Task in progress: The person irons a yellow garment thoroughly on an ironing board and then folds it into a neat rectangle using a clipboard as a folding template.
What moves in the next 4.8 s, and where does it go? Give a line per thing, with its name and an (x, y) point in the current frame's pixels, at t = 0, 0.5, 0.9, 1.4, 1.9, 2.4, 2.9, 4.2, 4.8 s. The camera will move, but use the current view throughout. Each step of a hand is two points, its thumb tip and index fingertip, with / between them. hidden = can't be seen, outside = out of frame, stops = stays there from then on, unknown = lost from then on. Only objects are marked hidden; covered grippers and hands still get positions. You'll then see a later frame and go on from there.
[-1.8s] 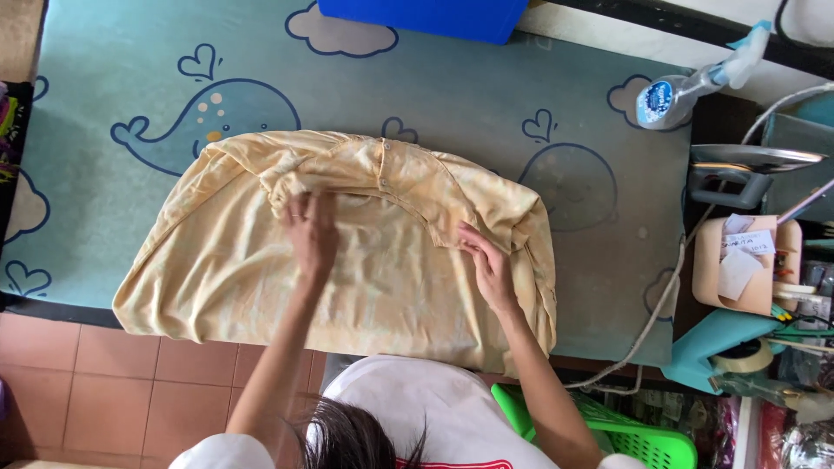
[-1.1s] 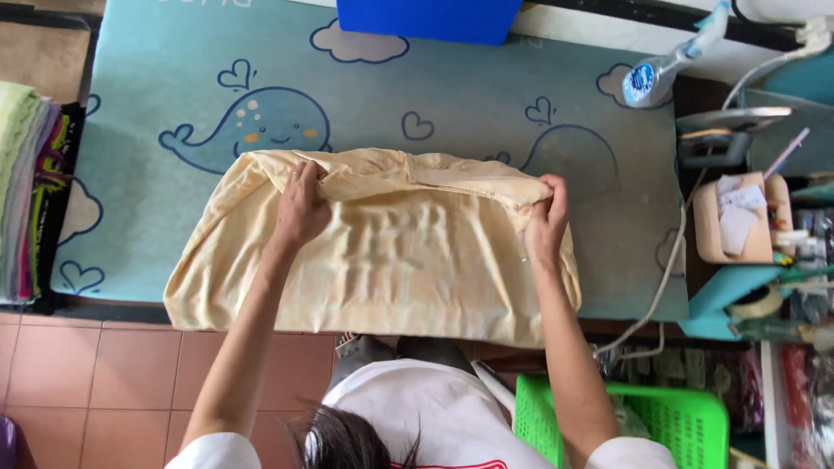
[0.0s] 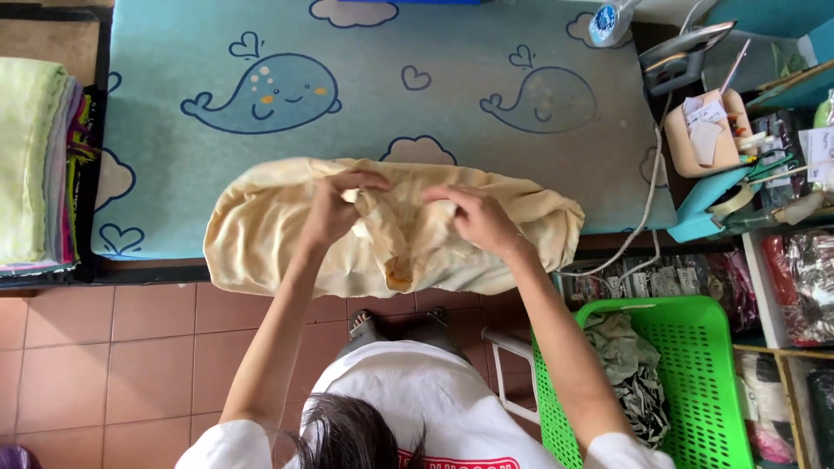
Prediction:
yellow patterned dress: (394, 228) (386, 223) (378, 221) (363, 220) (338, 246) (396, 357) (411, 330) (427, 287) (403, 303)
left hand: (382, 199)/(393, 186) (383, 207)/(386, 141) (369, 216)/(355, 174) (344, 246)/(356, 217) (372, 303)/(379, 285) (391, 346)/(394, 322) (391, 310)/(392, 284) (467, 276)/(447, 264) (444, 283)/(427, 278)
right hand: (453, 216)/(424, 198) (416, 218)/(391, 188) (394, 220)/(386, 198) (399, 246)/(382, 212) (404, 286)/(407, 268) (396, 321)/(383, 312) (459, 328)/(448, 272) (413, 288)/(412, 274) (427, 349)/(432, 335)

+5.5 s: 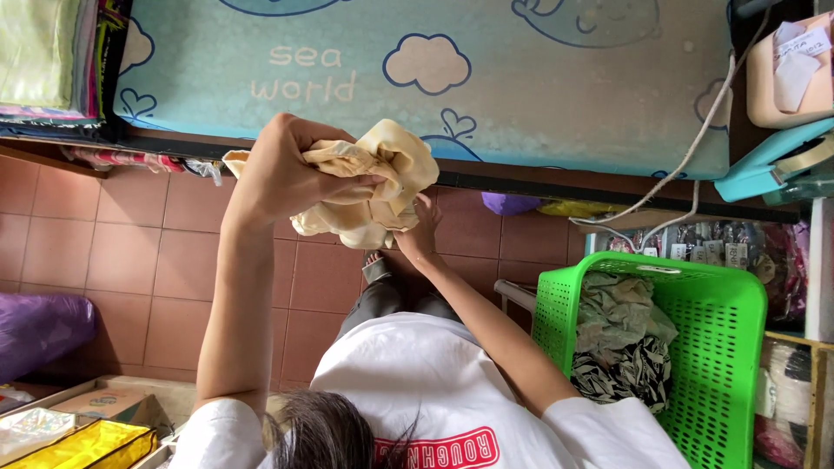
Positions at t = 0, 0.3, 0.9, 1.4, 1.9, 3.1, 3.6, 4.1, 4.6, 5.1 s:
yellow patterned dress: (371, 189) (368, 186) (394, 207) (360, 139) (294, 25) (311, 8) (321, 30) (332, 29) stops
left hand: (374, 190)/(365, 171) (385, 175)/(370, 157) (337, 192)/(313, 195) (152, 74)/(151, 115) outside (461, 116)/(459, 114) (482, 148)/(468, 127) (488, 133)/(480, 121) (451, 129)/(452, 116) (427, 85)/(430, 88)
right hand: (385, 224)/(401, 198) (397, 216)/(416, 202) (540, 212)/(553, 205) (546, 110)/(534, 96) outside (501, 75)/(506, 77) (489, 146)/(489, 121) (572, 74)/(587, 54) (585, 46)/(578, 29) (592, 52)/(593, 45)

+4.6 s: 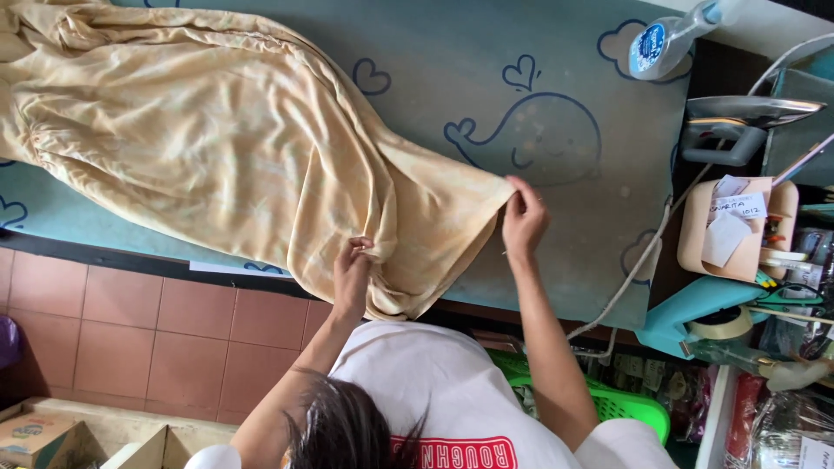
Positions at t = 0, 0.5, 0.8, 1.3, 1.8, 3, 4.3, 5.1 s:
yellow patterned dress: (235, 154) (234, 158) (234, 158) (249, 155) (242, 155) (251, 176) (297, 308) (288, 407)
left hand: (369, 262)/(371, 248) (330, 248)/(334, 250) (425, 256)/(413, 249) (480, 243)/(484, 229) (379, 204)/(382, 196) (228, 111)/(244, 94) outside outside
right hand: (515, 192)/(507, 177) (525, 190)/(529, 179) (529, 204)/(529, 185) (477, 210)/(482, 204) (503, 189)/(513, 177) (589, 236)/(594, 222) (678, 425)/(696, 409) (651, 433)/(664, 446)

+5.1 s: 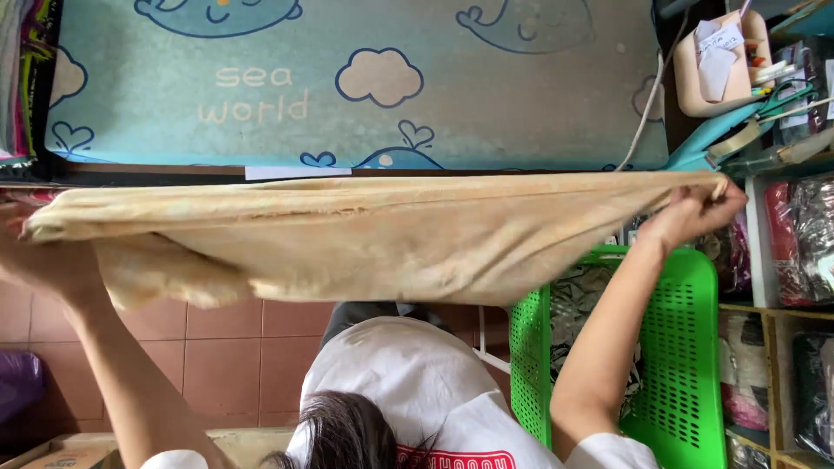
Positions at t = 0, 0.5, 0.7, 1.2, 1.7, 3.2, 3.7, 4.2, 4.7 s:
yellow patterned dress: (365, 237) (361, 142) (359, 116) (351, 95) (344, 75) (398, 46) (392, 41) stops
electric clothes iron: (678, 4) (678, 4) (678, 4) (678, 4) (678, 4) (678, 4) (678, 4) outside (463, 106)
right hand: (701, 188)/(716, 189) (689, 62)/(698, 43) (642, 23)/(647, 6) outside outside outside (642, 22)/(677, 10) outside (444, 112)/(461, 108)

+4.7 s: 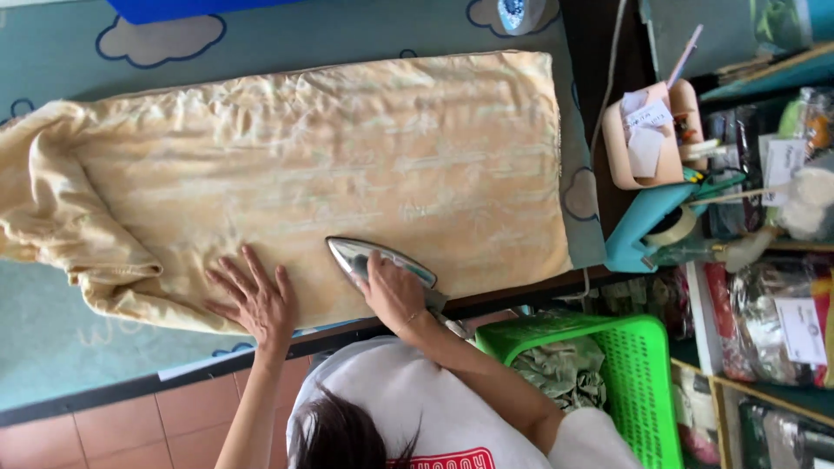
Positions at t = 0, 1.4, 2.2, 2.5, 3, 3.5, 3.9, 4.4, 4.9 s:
electric clothes iron: (383, 271) (418, 195) (303, 152) (196, 111) (323, 108) (341, 175) (529, 150) (577, 226) (642, 47)
left hand: (281, 270)/(246, 250) (336, 194)/(322, 158) (202, 151)/(170, 124) (147, 139)/(120, 109) (168, 140)/(117, 109) (338, 229)/(318, 193) (362, 245)/(345, 209) (450, 264)/(444, 223) (441, 240)/(429, 203)
right hand: (364, 277)/(382, 265) (409, 182)/(429, 183) (297, 157)/(313, 143) (198, 121)/(207, 104) (332, 95)/(355, 91) (356, 163)/(378, 163) (534, 124)/(554, 133) (563, 208)/(582, 224) (644, 57)/(661, 56)

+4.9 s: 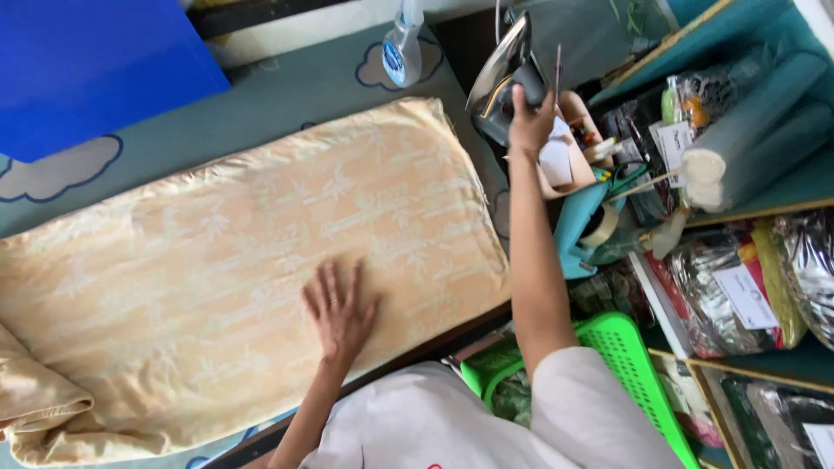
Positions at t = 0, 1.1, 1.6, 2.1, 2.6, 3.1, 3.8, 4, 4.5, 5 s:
yellow patterned dress: (228, 287) (247, 270) (198, 313) (139, 328) (138, 314) (32, 354) (87, 318) (107, 316) (100, 317) (152, 306)
electric clothes iron: (506, 81) (390, 139) hidden hidden hidden hidden hidden hidden hidden hidden
left hand: (379, 294)/(357, 263) (116, 409)/(74, 416) (92, 427)/(32, 428) outside/(56, 462) outside outside outside outside outside outside
right hand: (519, 84)/(537, 78) (185, 363)/(163, 357) outside outside outside outside outside outside (20, 331)/(5, 302) outside

